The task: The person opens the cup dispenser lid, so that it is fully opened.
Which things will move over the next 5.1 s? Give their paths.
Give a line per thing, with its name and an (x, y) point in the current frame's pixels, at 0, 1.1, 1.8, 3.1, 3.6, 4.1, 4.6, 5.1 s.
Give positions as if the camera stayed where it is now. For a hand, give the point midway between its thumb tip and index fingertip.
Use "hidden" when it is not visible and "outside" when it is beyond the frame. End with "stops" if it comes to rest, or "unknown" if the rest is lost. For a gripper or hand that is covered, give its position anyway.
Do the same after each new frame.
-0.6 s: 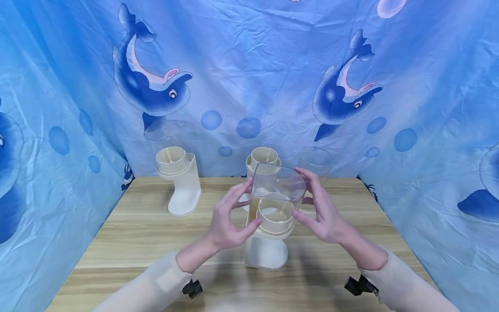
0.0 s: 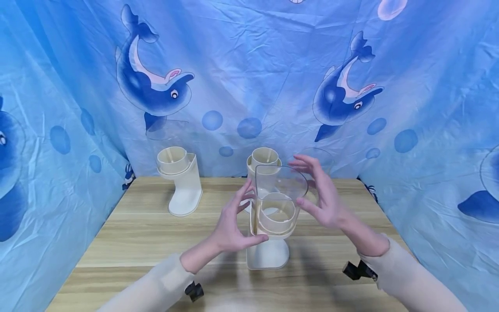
clear plastic dispenser lid: (278, 199) (278, 198) (279, 198) (280, 195) (279, 190) (288, 167) (337, 162) (347, 171)
left hand: (255, 210) (257, 213) (257, 214) (263, 207) (262, 207) (261, 206) (278, 208) (275, 208)
right hand: (290, 178) (260, 191) (260, 192) (272, 190) (268, 184) (277, 155) (335, 138) (339, 148)

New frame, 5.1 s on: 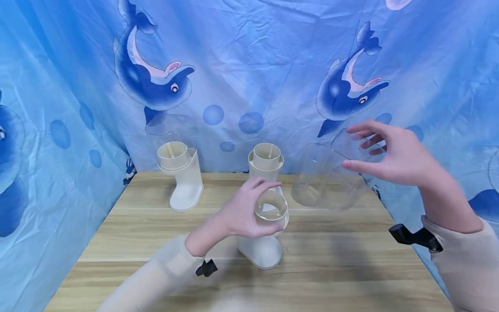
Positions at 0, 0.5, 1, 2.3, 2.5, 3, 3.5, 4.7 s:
cream cup dispenser base: (263, 230) (256, 230) (248, 227) (224, 184) (225, 179) (224, 175) stops
clear plastic dispenser lid: (351, 171) (352, 174) (352, 179) (356, 189) (351, 187) (344, 185) stops
left hand: (277, 206) (268, 209) (260, 207) (226, 158) (227, 155) (225, 151) (227, 147) (155, 137)
right hand: (343, 147) (344, 151) (351, 157) (356, 162) (351, 164) (341, 165) stops

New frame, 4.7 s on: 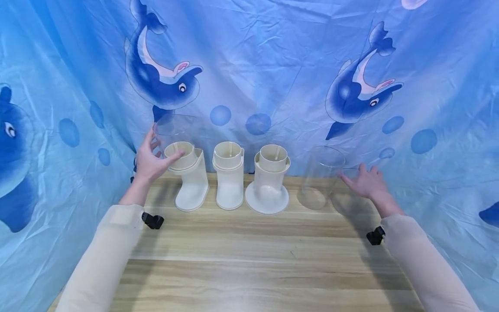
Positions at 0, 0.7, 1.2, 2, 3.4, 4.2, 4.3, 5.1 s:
cream cup dispenser base: (189, 176) (186, 177) (178, 181) (240, 221) (267, 243) stops
clear plastic dispenser lid: (178, 140) (176, 141) (172, 137) (244, 165) (276, 199) (275, 202) (276, 201) (279, 202)
left hand: (162, 136) (167, 135) (165, 133) (231, 165) (257, 204) (255, 202) (249, 197) (253, 192)
right hand: (350, 170) (358, 166) (355, 144) (266, 167) (287, 187) (294, 184) (300, 183) (302, 194)

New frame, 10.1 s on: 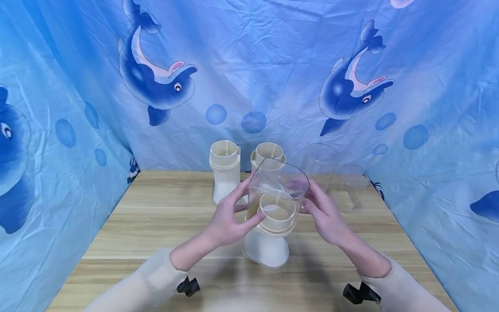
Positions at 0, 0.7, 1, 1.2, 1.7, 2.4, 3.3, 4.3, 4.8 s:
left hand: (255, 195) (256, 196) (256, 199) (256, 202) (256, 208) stops
right hand: (294, 191) (293, 188) (290, 185) (293, 186) (298, 170) (254, 188) (253, 195) stops

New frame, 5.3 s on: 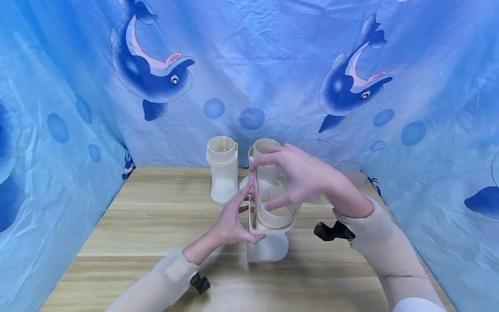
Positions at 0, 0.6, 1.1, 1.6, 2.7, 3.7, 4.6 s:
clear plastic dispenser lid: (278, 189) (281, 190) (283, 190) (282, 190) (314, 176) (368, 165) (379, 169)
left hand: (254, 208) (255, 208) (265, 211) (266, 210) (268, 207) (272, 206) (273, 208)
right hand: (252, 192) (261, 176) (281, 193) (277, 196) (309, 167) (384, 150) (393, 152)

